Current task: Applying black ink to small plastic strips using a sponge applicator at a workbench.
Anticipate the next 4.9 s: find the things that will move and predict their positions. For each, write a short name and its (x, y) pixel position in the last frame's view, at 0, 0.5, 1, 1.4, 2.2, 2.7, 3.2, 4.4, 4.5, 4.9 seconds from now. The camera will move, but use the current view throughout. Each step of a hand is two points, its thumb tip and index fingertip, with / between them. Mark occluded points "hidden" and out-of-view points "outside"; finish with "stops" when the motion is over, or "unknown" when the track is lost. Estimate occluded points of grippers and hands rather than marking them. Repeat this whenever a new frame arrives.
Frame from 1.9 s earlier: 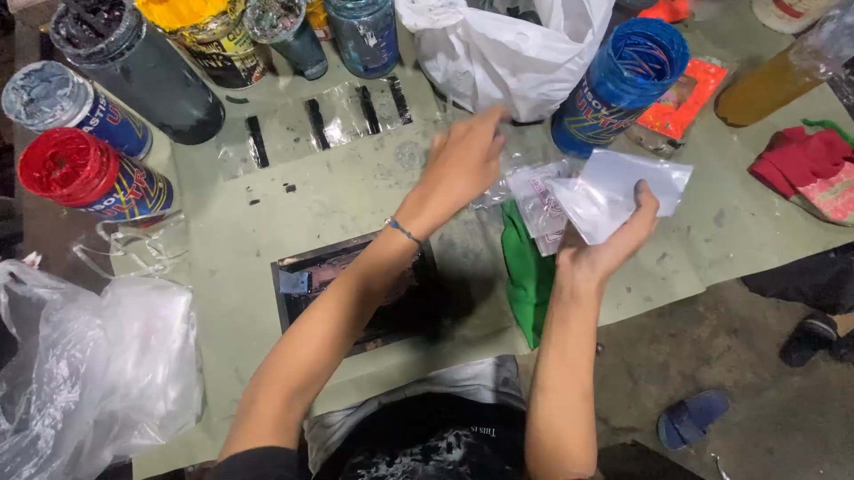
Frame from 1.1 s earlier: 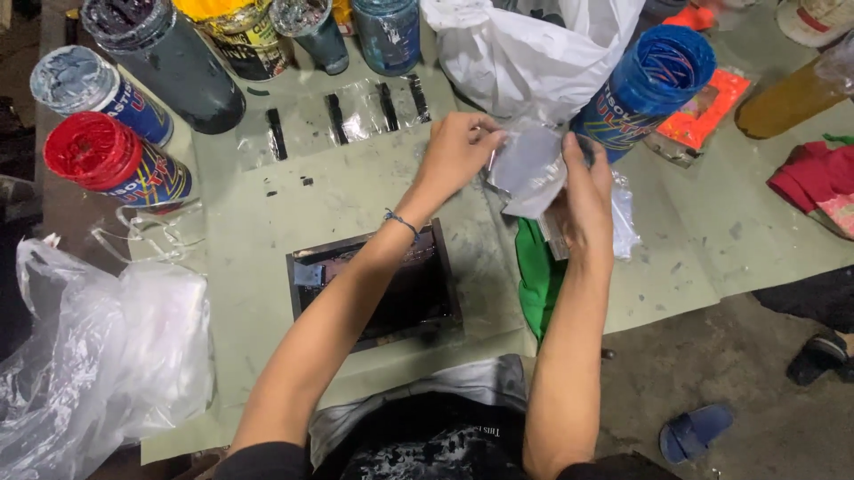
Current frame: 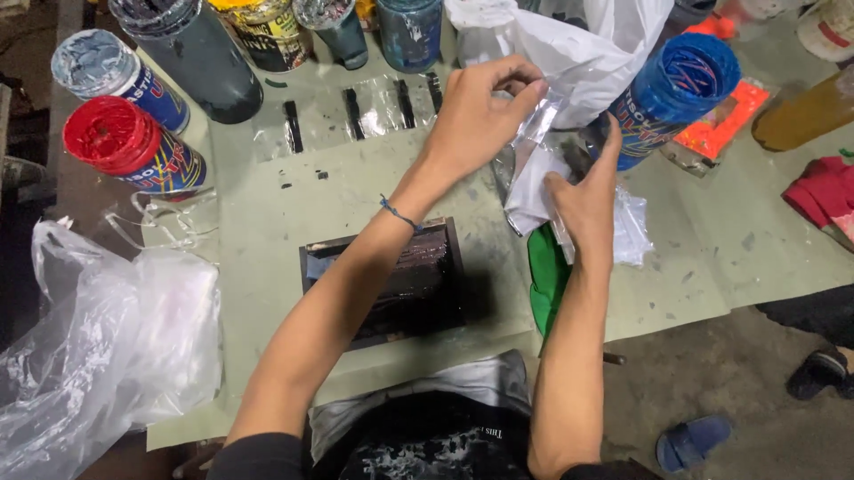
long clear plastic strip: (536, 140) (602, 106) (614, 100) (419, 134) (332, 174) (334, 188) (340, 180) (332, 186) stops
blue cord bracelet: (400, 215) (410, 206) (409, 197) (272, 260) (232, 320) (228, 326) (234, 318) stops
left hand: (542, 83)/(550, 94) (606, 40)/(609, 56) outside (343, 89)/(354, 93) (263, 171)/(265, 175) (268, 194)/(267, 195) (273, 193)/(270, 190) (259, 203)/(252, 196) (262, 205)/(253, 198) (260, 203)/(242, 189)
right hand: (554, 174)/(607, 112) (599, 150)/(609, 129) (620, 132)/(579, 125) (503, 132)/(520, 104) (415, 150)/(439, 108) (433, 151)/(449, 111) (455, 145)/(470, 105) (441, 151)/(454, 110) (441, 152)/(455, 111) (448, 150)/(451, 117)

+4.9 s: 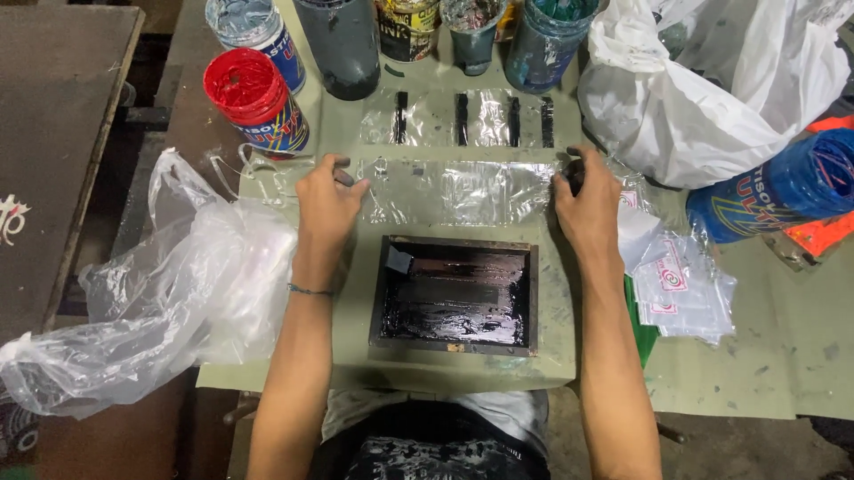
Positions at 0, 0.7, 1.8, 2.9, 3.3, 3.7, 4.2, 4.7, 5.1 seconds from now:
blue cord bracelet: (311, 289) (359, 227) (386, 227) (415, 191) (427, 177) (422, 135) (430, 119) (442, 113) (443, 115)
left hand: (362, 182)/(348, 165) (385, 70)/(371, 42) (463, 96)/(457, 60) (515, 224)/(508, 224) (513, 205)/(495, 214) (448, 142)/(452, 126) (469, 115)/(480, 88) (468, 143)/(487, 47) (440, 91)/(466, 13)
right hand: (558, 178)/(572, 148) (379, 241)/(379, 227) (427, 219)/(446, 196) (400, 202)/(382, 182) (447, 152)/(455, 131) (439, 149)/(432, 98) (456, 143)/(466, 115) (476, 117)/(503, 94) (447, 121)/(460, 112)

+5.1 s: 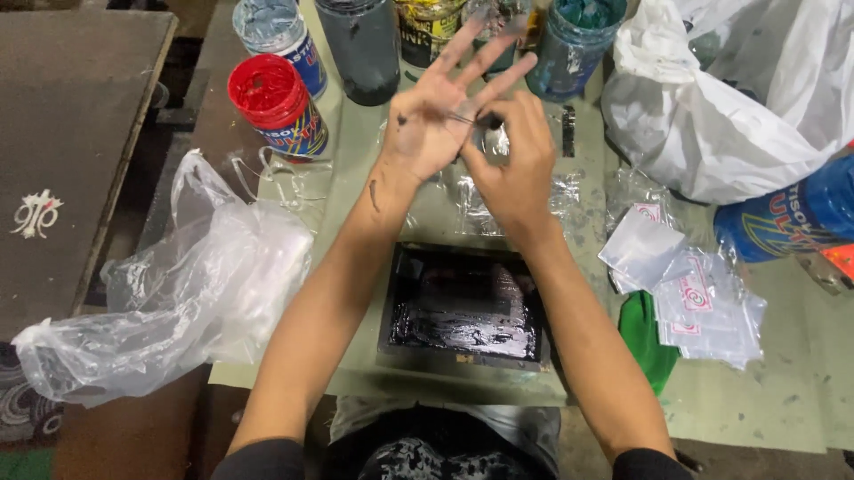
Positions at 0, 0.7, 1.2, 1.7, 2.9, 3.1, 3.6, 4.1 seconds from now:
small blue sponge applicator: (410, 267) (410, 267) (410, 267) (410, 267) (409, 265) (409, 265) (466, 183) (475, 188)
blue cord bracelet: (460, 119) (437, 159) (423, 157) hidden (303, 201) stops
left hand: (459, 95)/(489, 17) (449, 219)/(452, 215) (439, 220)/(428, 213) (324, 171)/(309, 165) (340, 92)/(375, 103) (358, 99)/(382, 110) (389, 203)/(400, 178) (391, 205)/(398, 186)
right hand: (465, 125)/(478, 116) (456, 160)/(454, 120) (437, 158)/(441, 119) (460, 130)/(454, 113) (415, 265)/(404, 257) (423, 267)/(416, 258) (474, 186)/(466, 171) (483, 191)/(478, 181)

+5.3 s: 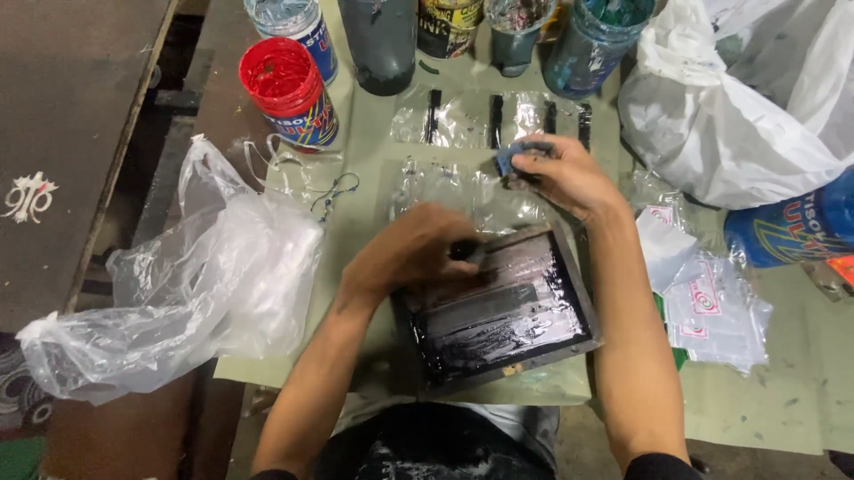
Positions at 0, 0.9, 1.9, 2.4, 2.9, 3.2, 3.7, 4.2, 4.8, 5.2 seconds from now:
ink-stained wooden screen frame: (496, 304) (412, 150) (534, 126) (488, 154) (473, 153) (478, 151) (502, 142) (568, 112) (546, 120) (545, 121)
small blue sponge applicator: (512, 160) (522, 147) (563, 98) (511, 129) (490, 130) (496, 128) (525, 118) (608, 84) (580, 95) (579, 95)
long clear plastic strip: (483, 196) (483, 196) (483, 196) (483, 196) (483, 196) (483, 196) (483, 196) (469, 194) (472, 224) (474, 223)
clear plastic scrap: hidden (521, 228) (503, 227) (460, 256) hidden hidden hidden hidden hidden hidden
left hand: (473, 276)/(469, 256) (360, 154)/(354, 154) (420, 256)/(397, 231) (436, 261)/(434, 263) (722, 168)/(737, 148) (741, 234)/(750, 227) (659, 213)/(644, 162) (500, 245)/(510, 207) (516, 298)/(533, 249) (513, 296)/(532, 249)
right hand: (513, 162)/(511, 151) (526, 151)/(526, 135) (566, 104)/(568, 91) (516, 129)/(516, 121) (501, 127)/(498, 119) (502, 130)/(503, 119) (535, 117)/(538, 105) (609, 91)/(614, 85) (583, 98)/(582, 90) (584, 99)/(584, 92)

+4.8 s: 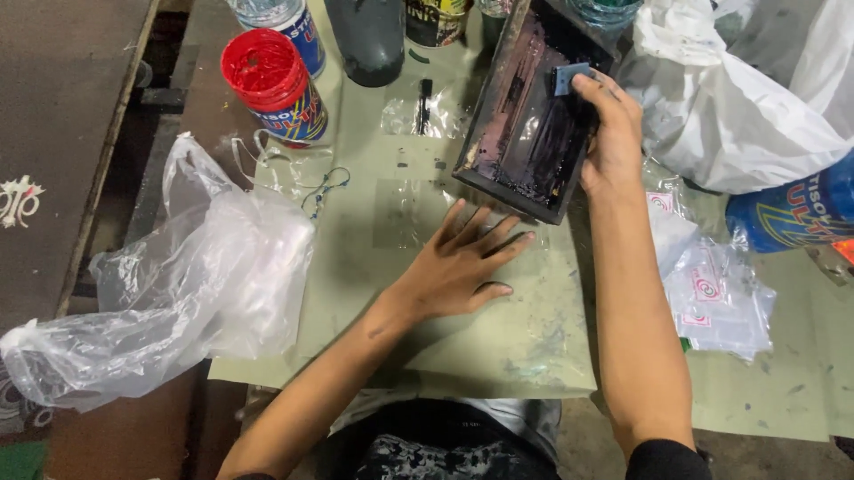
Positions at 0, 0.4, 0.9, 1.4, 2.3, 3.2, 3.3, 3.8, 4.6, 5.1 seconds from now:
ink-stained wooden screen frame: (536, 107) (535, 108) (516, 117) (428, 174) (394, 160) (405, 205) stops
small blue sponge applicator: (571, 79) (570, 79) (546, 89) (444, 141) (559, 99) (472, 135) (469, 136) (456, 147) (446, 156) (440, 148)
long clear plastic strip: (460, 216) (460, 215) (450, 245) stops
left hand: (510, 291)/(526, 240) (507, 290)/(524, 240) (391, 189)/(415, 190) (376, 168)/(368, 143) (331, 152)/(323, 133) (358, 196)/(350, 173) (361, 197)/(354, 174) (357, 199)/(351, 176) (353, 199)/(350, 183) (355, 192)/(349, 176)
right hand: (573, 83)/(573, 73) (575, 83)/(576, 76) (551, 90)/(552, 80) (449, 137)/(453, 127) (568, 104)/(558, 106) (475, 132)/(475, 124) (468, 134)/(471, 127) (454, 142)/(458, 134) (442, 159)/(445, 148) (439, 155)/(439, 143)

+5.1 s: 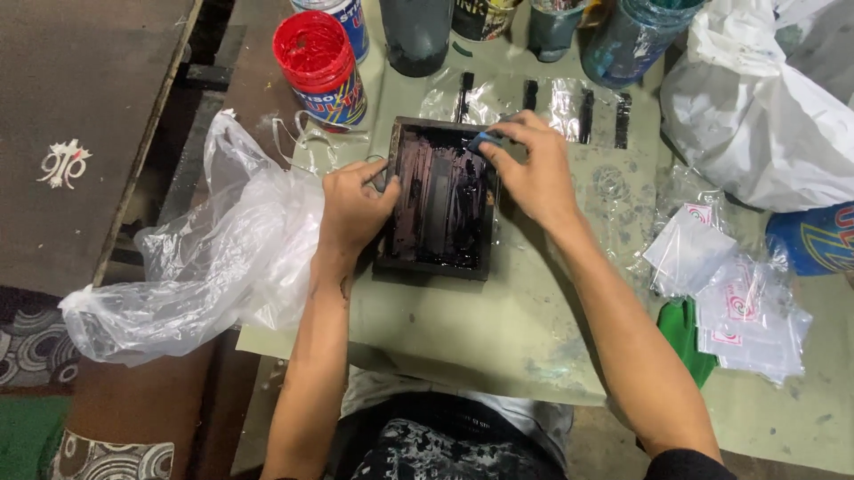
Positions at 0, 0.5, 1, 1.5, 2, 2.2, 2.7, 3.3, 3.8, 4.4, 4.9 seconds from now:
small blue sponge applicator: (483, 140) (448, 136) (442, 141) (439, 142) (437, 153) (435, 158) hidden hidden hidden hidden hidden
left hand: (393, 179)/(388, 161) (394, 171)/(388, 157) (394, 156)/(386, 147) stops
right hand: (482, 146)/(483, 135) (453, 143)/(455, 142) (446, 150)/(449, 151) (442, 155)/(444, 153) (441, 155)/(447, 161) (441, 160)/(447, 167) (443, 174)/(439, 177) (444, 211)/(435, 212) (445, 147)/(452, 154) (434, 158)/(444, 169) (431, 205)/(433, 214)

